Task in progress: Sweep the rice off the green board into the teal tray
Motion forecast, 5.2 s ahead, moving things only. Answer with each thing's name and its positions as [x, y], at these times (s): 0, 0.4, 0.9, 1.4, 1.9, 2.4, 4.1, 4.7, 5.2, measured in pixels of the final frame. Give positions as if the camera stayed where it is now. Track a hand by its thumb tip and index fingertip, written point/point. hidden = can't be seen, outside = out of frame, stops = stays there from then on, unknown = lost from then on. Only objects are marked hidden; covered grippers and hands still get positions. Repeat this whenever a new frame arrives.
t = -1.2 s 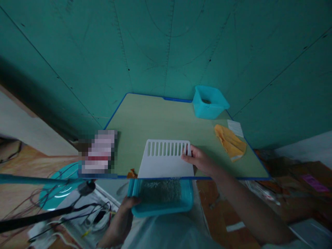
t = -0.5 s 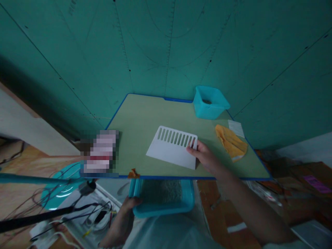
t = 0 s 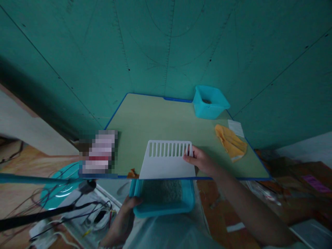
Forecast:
white slotted plastic scraper: [168, 160] [168, 165] [167, 156] [168, 163] [174, 150] [170, 159] [169, 157] [220, 148] [246, 150]
teal tray with rice: [162, 196] [162, 197] [162, 195] [164, 196] [163, 196] [163, 195] [169, 199] [184, 207] [193, 210]
left hand: [141, 199]/[142, 194] [141, 198]/[142, 193] [141, 199]/[141, 194] [143, 198]/[142, 195] [142, 197]/[144, 191] [141, 197]/[145, 189] [146, 193]/[149, 190] [156, 192]/[161, 189] [165, 220]/[176, 206]
right hand: [182, 157]/[184, 156] [181, 162]/[183, 161] [181, 156]/[182, 154] [181, 159]/[183, 159] [186, 150]/[187, 147] [185, 157]/[184, 154] [187, 156]/[186, 154] [242, 155]/[238, 147] [276, 163]/[269, 157]

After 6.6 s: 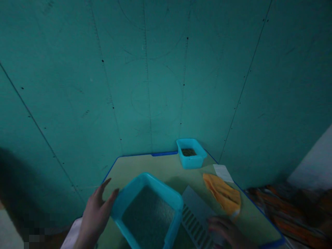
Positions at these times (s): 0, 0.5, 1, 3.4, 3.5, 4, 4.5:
white slotted plastic scraper: [200, 219] [200, 217] [200, 217] [200, 217] [200, 217] [198, 224] [181, 180]
teal tray with rice: [148, 213] [148, 203] [148, 195] hidden [183, 152] stops
teal tray with dark grains: [191, 153] [190, 151] [197, 151] [204, 149] stops
right hand: [214, 235]/[203, 222] [189, 160]/[191, 154] [199, 159]/[202, 156] [207, 157]/[209, 153] [208, 157]/[209, 150] [223, 169]/[219, 165] [206, 218]/[198, 192]

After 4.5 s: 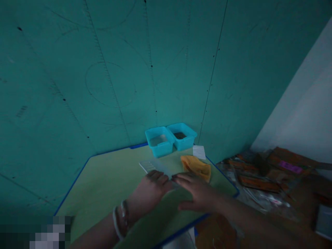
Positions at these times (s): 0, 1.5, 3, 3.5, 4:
white slotted plastic scraper: [157, 169] [175, 168] [172, 171] stops
folded white tissue: [199, 152] [197, 150] [105, 240] [99, 181] [107, 212]
left hand: [169, 190]/[171, 189] [171, 186]/[173, 178] unknown
right hand: [178, 199]/[172, 177] [192, 152]/[192, 148] outside [103, 188]/[101, 181] [117, 229]/[107, 223]

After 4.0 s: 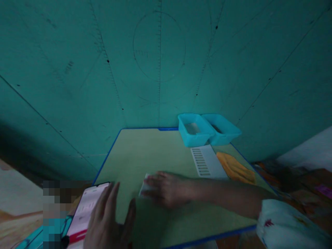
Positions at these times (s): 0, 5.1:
folded white tissue: [148, 187] [160, 186]
right hand: [153, 203]/[142, 194] [157, 216]/[153, 190]

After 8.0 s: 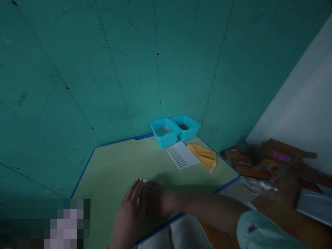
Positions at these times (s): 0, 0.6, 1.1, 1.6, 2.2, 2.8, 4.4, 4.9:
white slotted plastic scraper: [183, 155] [183, 155] [183, 155] [183, 155] [186, 155] [183, 191] hidden [246, 167]
folded white tissue: [143, 188] [163, 162] [161, 156] [160, 156] [165, 156] [152, 158] [169, 154] [168, 155]
left hand: [142, 192]/[142, 182] [155, 181]/[154, 171] [167, 163]/[164, 155] [162, 162]/[164, 156] [167, 163]/[169, 155] [153, 164]/[156, 157] [175, 159]/[171, 150] [174, 162]/[173, 154]
right hand: [136, 209]/[134, 191] [168, 156]/[169, 146] [198, 152]/[197, 147] [191, 159]/[190, 150] [186, 175]/[183, 164] [194, 218]/[184, 206] unknown

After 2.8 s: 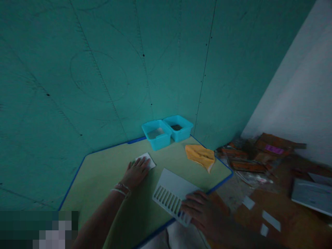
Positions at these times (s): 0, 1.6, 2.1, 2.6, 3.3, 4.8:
white slotted plastic scraper: [175, 195] hidden [237, 167] [231, 166] stops
folded white tissue: [145, 162] [163, 157] [161, 158] [160, 157] [163, 160] [132, 155]
left hand: [146, 168]/[149, 161] [169, 161]/[165, 152] [168, 164]/[167, 156] [167, 164]/[167, 159] [173, 167]/[171, 163] [141, 160]/[140, 154]

